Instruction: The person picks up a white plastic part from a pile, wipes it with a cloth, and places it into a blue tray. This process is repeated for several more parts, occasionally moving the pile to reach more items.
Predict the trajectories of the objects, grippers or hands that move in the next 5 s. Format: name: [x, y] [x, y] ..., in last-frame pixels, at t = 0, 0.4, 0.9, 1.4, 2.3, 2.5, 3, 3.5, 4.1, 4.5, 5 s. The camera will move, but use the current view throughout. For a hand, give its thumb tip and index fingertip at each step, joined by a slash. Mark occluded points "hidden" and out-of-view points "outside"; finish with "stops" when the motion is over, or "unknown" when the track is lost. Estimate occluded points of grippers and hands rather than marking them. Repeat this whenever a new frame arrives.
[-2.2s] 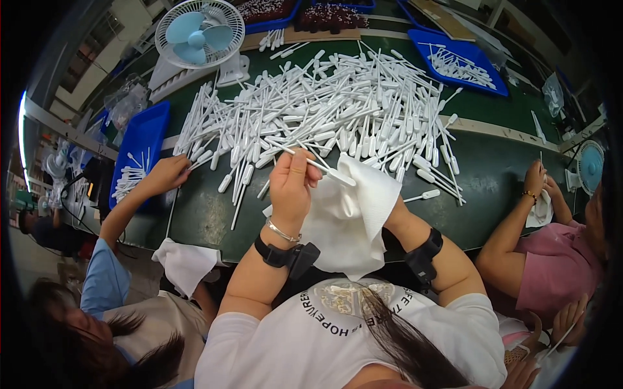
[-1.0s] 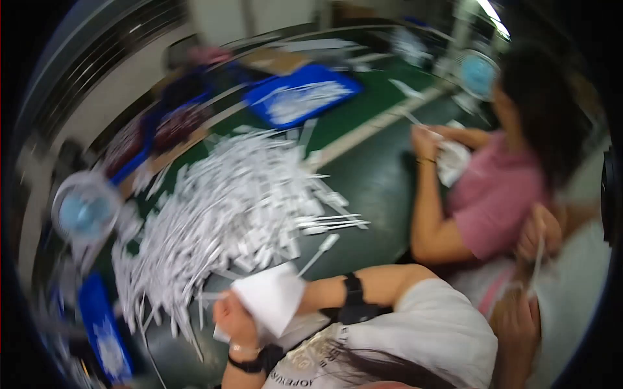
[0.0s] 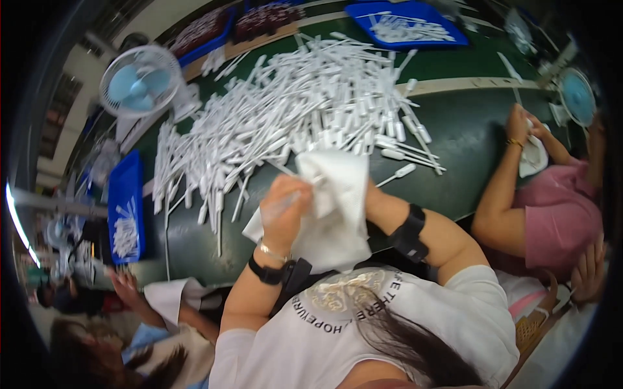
white wiping cloth: [329, 209] [326, 208] [326, 213] [326, 216] [326, 214] [325, 213] [335, 212] [321, 212] [317, 207] [307, 218] [305, 212]
white plastic stick part: [297, 178] [268, 174] [272, 176] [282, 178] [289, 175] [285, 174] [315, 187] [306, 197] [294, 212] [297, 93] [379, 23]
left hand: [318, 196]/[314, 191] [260, 172]/[272, 173] [268, 171]/[278, 172] [283, 175]/[290, 175] [306, 182]/[310, 177] [300, 184]/[302, 178] [315, 191]/[325, 189] [323, 198]/[324, 186] [274, 237]/[276, 232] [277, 120]/[280, 124] [368, 32]/[362, 38]
right hand: [318, 186]/[308, 164] [325, 175]/[318, 158] [316, 191]/[305, 170] [315, 193]/[308, 172] [320, 188]/[316, 174] [320, 183]/[315, 169] [322, 176]/[310, 168] [334, 179]/[328, 170] [322, 178]/[320, 171] [303, 197]/[305, 193] [296, 220]/[293, 208]

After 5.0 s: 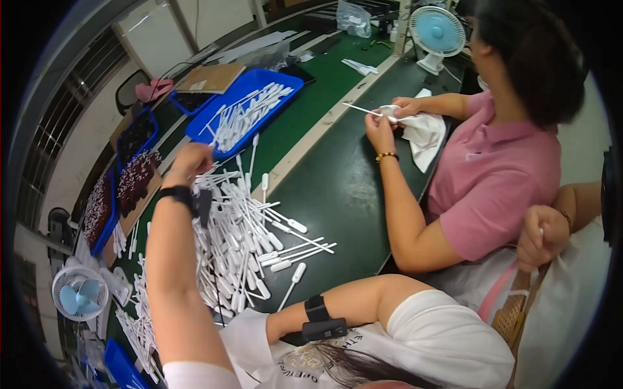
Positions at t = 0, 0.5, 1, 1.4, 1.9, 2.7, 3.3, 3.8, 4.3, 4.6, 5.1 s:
white wiping cloth: [248, 345] [255, 346] [271, 355] [272, 360] [249, 339] [255, 329] [253, 327] [254, 334] [252, 339] [248, 328] [242, 309]
white plastic stick part: [292, 286] [292, 286] [298, 279] [296, 287] [189, 332] [221, 310] hidden hidden hidden hidden hidden
left hand: [212, 150]/[210, 160] [216, 147]/[216, 147] [299, 277]/[298, 266] [314, 272]/[317, 254] [193, 353]/[197, 339] [227, 326]/[230, 319] [244, 332]/[244, 326] [251, 331]/[252, 327] [252, 332]/[253, 326] [252, 331]/[248, 325] [241, 337]/[246, 331]
right hand: [245, 356]/[239, 346] [254, 364]/[244, 356] [264, 350]/[258, 344] [273, 354]/[266, 345] [227, 291]/[216, 301] [237, 317]/[231, 309] [301, 262]/[304, 257] [245, 327]/[232, 319] [246, 333]/[237, 325] [233, 311]/[232, 302] [227, 301]/[228, 296]

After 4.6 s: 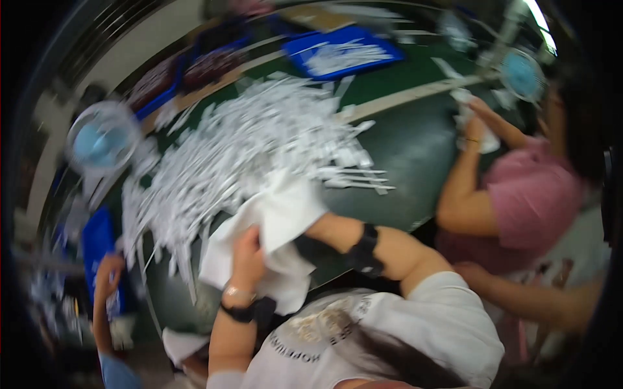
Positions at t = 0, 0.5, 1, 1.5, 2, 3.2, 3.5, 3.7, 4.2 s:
white wiping cloth: [273, 231] [272, 212] [254, 213] [264, 220] [274, 231] [273, 253] [279, 248] [286, 247] [290, 261]
left hand: [275, 236]/[272, 230] [261, 238]/[269, 234] [254, 237]/[267, 233] [243, 240]/[245, 238] [230, 281]/[234, 283] [263, 239]/[277, 237] [245, 227]/[250, 224] [255, 203]/[263, 201] [257, 208]/[266, 210]
right hand: [268, 207]/[270, 198] [262, 197]/[265, 194] [261, 191]/[253, 177] [265, 181]/[260, 179] [266, 220]/[250, 204] [265, 243]/[253, 231] [274, 218]/[267, 202] [265, 230]/[259, 211] [265, 234]/[252, 214]

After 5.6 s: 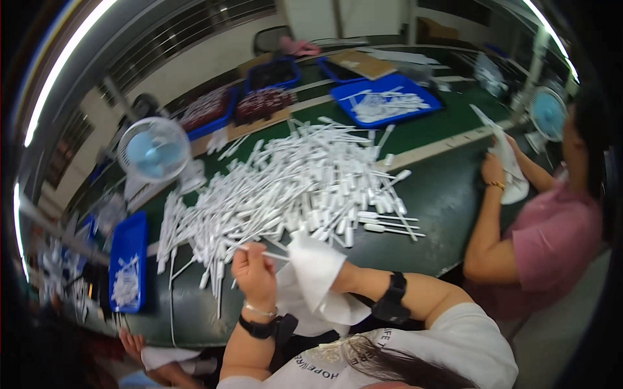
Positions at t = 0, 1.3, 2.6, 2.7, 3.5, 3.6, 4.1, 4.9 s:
white wiping cloth: [313, 280] [323, 279] [315, 270] [316, 267] [303, 274] [295, 281] [303, 271] [305, 266]
white plastic stick part: [268, 254] [309, 256] [285, 263] [280, 256] hidden hidden hidden [234, 261]
left hand: [255, 246]/[261, 249] [314, 259]/[318, 250] [275, 265]/[287, 266] [277, 260]/[287, 260] [297, 278]/[290, 264] [299, 285]/[286, 269] [307, 282]/[303, 278] [234, 288]/[237, 289]
right hand: [299, 268]/[292, 255] [308, 254]/[301, 250] [310, 248]/[294, 238] [309, 246]/[294, 238] [287, 265]/[275, 252] [284, 266]/[275, 253] [302, 255]/[295, 241] [319, 230]/[304, 223]

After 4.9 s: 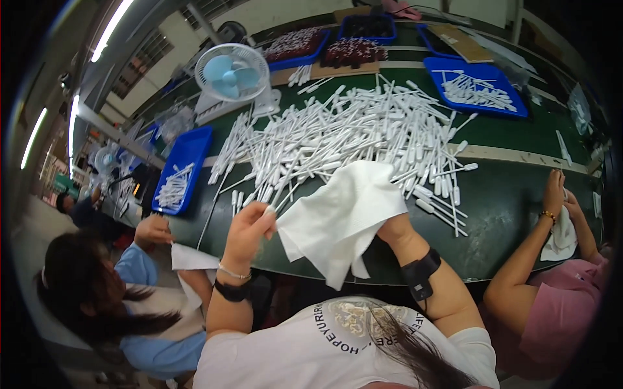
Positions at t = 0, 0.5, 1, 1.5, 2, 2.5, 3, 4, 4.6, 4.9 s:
white wiping cloth: [343, 216] [327, 236] [332, 235] [332, 235] [338, 235] [333, 236] [328, 238] [347, 231] [355, 230] [360, 231]
white plastic stick part: [279, 191] [364, 117] [425, 130] [404, 126] [457, 87] hidden hidden hidden hidden hidden
white plastic stick part: hidden hidden hidden hidden hidden hidden hidden [345, 182] [346, 202] [354, 197]
left hand: [270, 215]/[273, 216] [343, 138]/[341, 147] [400, 137]/[398, 143] [381, 134]/[379, 141] [450, 90]/[439, 93] [448, 89]/[445, 87] [269, 182]/[274, 177] [303, 190]/[308, 190] [346, 215]/[348, 220] [348, 216]/[350, 222]
right hand: [368, 186]/[356, 175] [335, 208]/[325, 200] [331, 216]/[320, 205] [334, 220]/[323, 207] [332, 220]/[322, 209] [335, 223]/[325, 206] [341, 218]/[334, 206] [348, 209]/[340, 198] [365, 196]/[355, 191] [369, 193]/[357, 187]

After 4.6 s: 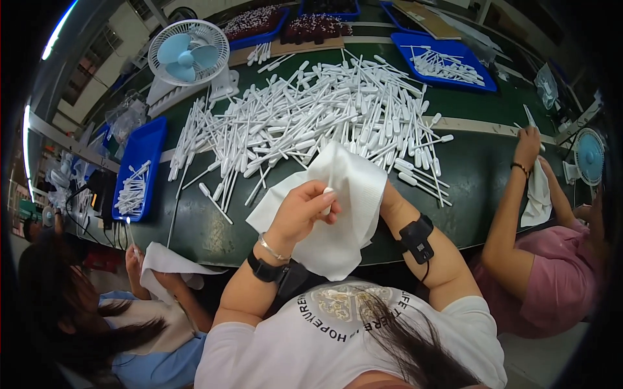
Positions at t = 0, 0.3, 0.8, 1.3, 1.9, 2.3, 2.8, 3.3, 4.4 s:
white wiping cloth: [341, 209] [345, 209] [341, 207] [323, 211] [335, 202] [349, 186] [322, 208] [335, 215] [330, 217]
white plastic stick part: [330, 180] [337, 174] [339, 172] hidden hidden hidden hidden [300, 186] [277, 184]
left hand: [331, 194]/[334, 199] [333, 195]/[335, 201] [334, 193]/[337, 199] [337, 202]/[333, 201] [329, 196]/[342, 200] [333, 204]/[336, 206] [323, 188]/[333, 187] [312, 187]/[317, 180] [274, 177]/[281, 183]
right hand: [349, 171]/[336, 167] [351, 168]/[336, 162] [344, 173]/[332, 176] [334, 192]/[326, 177] [351, 171]/[339, 163] [374, 154]/[367, 144] [334, 180]/[322, 173] [330, 202]/[322, 188] [335, 202]/[322, 195]

